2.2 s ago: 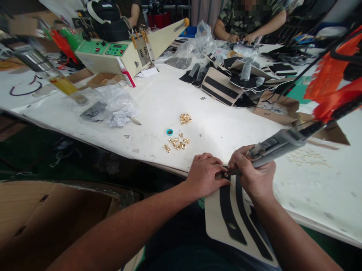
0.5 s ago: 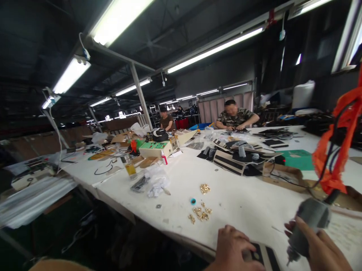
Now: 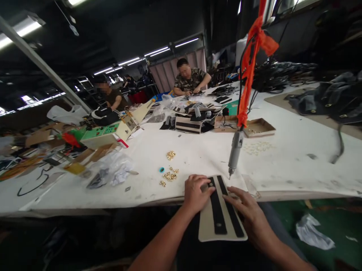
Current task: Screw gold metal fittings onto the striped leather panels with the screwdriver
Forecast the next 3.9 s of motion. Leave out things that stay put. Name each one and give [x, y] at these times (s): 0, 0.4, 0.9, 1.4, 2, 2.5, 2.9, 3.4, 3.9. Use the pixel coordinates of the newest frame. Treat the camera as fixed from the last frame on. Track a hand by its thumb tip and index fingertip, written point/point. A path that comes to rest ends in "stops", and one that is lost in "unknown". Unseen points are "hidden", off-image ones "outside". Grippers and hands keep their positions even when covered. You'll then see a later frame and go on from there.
striped leather panel with wrapped handle: [221, 210] [220, 192] [210, 193] [210, 195] [212, 196] [209, 196] [218, 194] [204, 187] [203, 192]
left hand: [214, 189]/[213, 182] [190, 176]/[204, 176] [201, 181]/[207, 178] [204, 184]/[210, 183] [204, 185]/[211, 192] [196, 178]/[202, 175] [211, 192]/[216, 192] [201, 183]/[205, 185] [199, 183]/[203, 188]
right hand: [233, 209]/[224, 198] [229, 193]/[222, 189] [219, 186]/[221, 182] [213, 186]/[210, 183] [212, 185]/[209, 184] [219, 188]/[222, 187] [226, 172]/[224, 176] [212, 206]/[211, 202] [214, 205]/[209, 200]

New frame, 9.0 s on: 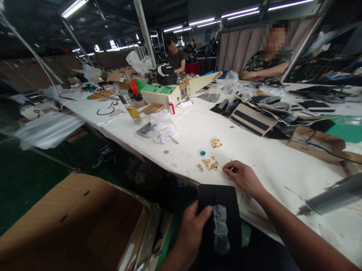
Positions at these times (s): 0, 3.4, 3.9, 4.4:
striped leather panel with wrapped handle: [219, 224] hidden hidden [253, 235]

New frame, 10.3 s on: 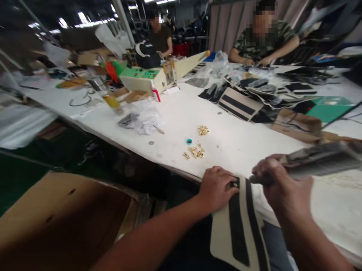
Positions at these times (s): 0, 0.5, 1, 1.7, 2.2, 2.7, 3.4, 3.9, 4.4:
grey electric screwdriver: hidden [286, 157] [282, 157] [279, 158] [280, 160] [283, 163] [275, 159] [282, 159] [301, 166]
striped leather panel with wrapped handle: [239, 224] [242, 231] [242, 231] [243, 230] [247, 231] [247, 229] [242, 224] [243, 223] [239, 217]

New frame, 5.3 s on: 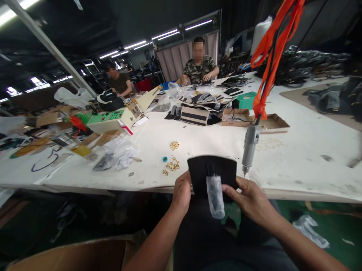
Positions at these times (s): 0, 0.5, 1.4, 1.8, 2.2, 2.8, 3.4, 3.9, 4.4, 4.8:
striped leather panel with wrapped handle: [213, 184] [212, 193] [183, 209] [182, 203] [196, 192] [219, 188] [223, 184] [224, 188] [226, 189] [217, 201]
gold metal fitting: hidden hidden hidden [180, 162] [199, 182] [219, 181] [226, 179] [222, 184] [218, 189] [215, 194]
left hand: [193, 170]/[201, 170] [204, 175]/[210, 175] [173, 192]/[177, 191] [172, 189]/[175, 187] [192, 186]/[195, 191] [216, 188]/[217, 192] [224, 194]/[228, 182] [234, 206]/[223, 180] [228, 209]/[215, 185] [209, 207]/[205, 198]
right hand: [221, 188]/[219, 188] [217, 196]/[216, 197] [179, 162]/[177, 160] [182, 161]/[182, 161] [201, 184]/[201, 185] [222, 184]/[221, 183] [230, 181]/[230, 184] [221, 200]/[224, 183] [225, 193]/[222, 188] [225, 201]/[221, 200]

